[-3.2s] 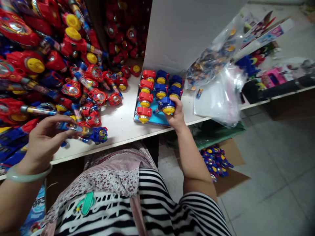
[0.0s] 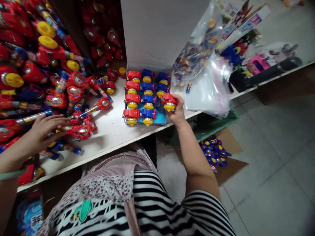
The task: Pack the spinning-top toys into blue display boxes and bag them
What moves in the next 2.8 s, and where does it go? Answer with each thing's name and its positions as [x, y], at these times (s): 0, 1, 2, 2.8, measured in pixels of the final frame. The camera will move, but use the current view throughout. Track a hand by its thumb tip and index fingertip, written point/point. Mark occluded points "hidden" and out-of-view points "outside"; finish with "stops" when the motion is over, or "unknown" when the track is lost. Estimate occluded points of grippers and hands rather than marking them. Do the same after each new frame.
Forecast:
blue display box with lid: [147, 100] [147, 100] [148, 98] [151, 93]
red spinning-top toy: [78, 132] [175, 117] [164, 117] [164, 117]
left hand: [65, 131]/[70, 125] [137, 118]/[142, 110] outside [133, 83]/[131, 67]
right hand: [165, 108]/[172, 95] [169, 121]/[185, 108] outside/[186, 17] [177, 98]/[177, 74]

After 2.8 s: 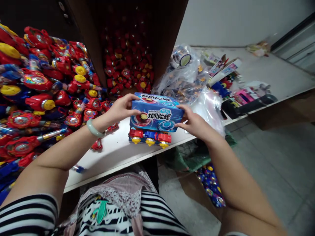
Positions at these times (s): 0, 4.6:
blue display box with lid: [154, 119] [139, 132]
right hand: [176, 126]/[175, 107] [203, 162]/[201, 165]

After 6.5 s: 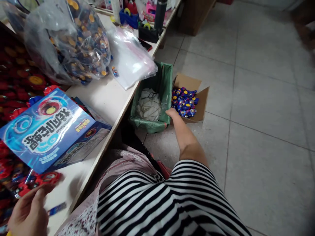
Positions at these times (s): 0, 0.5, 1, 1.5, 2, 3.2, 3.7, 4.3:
clear plastic bag: hidden hidden [131, 60] [128, 56] [129, 56] outside [6, 121] [5, 125]
bin with green liner: [153, 97] [153, 104] [152, 111] stops
right hand: [164, 112]/[166, 111] [164, 106]/[170, 96] [135, 66]/[136, 65] [121, 58]/[125, 63] [115, 66]/[119, 64] outside [57, 135]/[39, 118] outside

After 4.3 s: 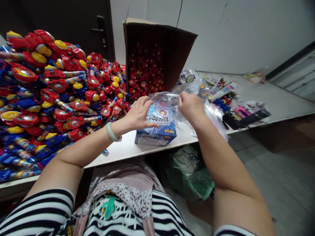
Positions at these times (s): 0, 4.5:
clear plastic bag: [162, 111] [149, 102]
left hand: [157, 123]/[154, 103] [133, 117]/[129, 118]

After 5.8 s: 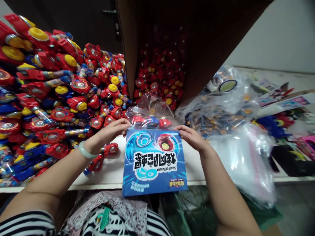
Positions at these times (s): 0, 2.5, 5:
blue display box with lid: [155, 159] [153, 159] [157, 167]
clear plastic bag: [154, 115] [148, 136] [154, 173]
left hand: [131, 127]/[128, 126] [118, 164]/[118, 167] [116, 192]/[115, 195]
right hand: [175, 131]/[174, 131] [177, 166]/[174, 164] [164, 209]/[165, 210]

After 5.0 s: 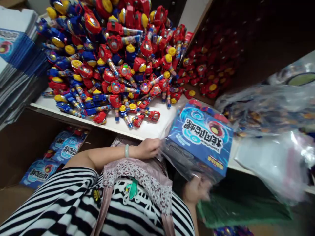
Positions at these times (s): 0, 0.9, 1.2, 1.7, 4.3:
blue display box with lid: [199, 140] [183, 134] [183, 138] stops
clear plastic bag: [194, 144] [177, 143] [175, 148] stops
left hand: [159, 148]/[157, 150] [143, 140]/[138, 138] [137, 141]/[132, 136] [136, 128]/[134, 133] [149, 125]/[149, 122]
right hand: [196, 174]/[194, 175] [185, 176]/[193, 177] [187, 185]/[205, 187] [220, 191]/[218, 206] [203, 185]/[191, 170]

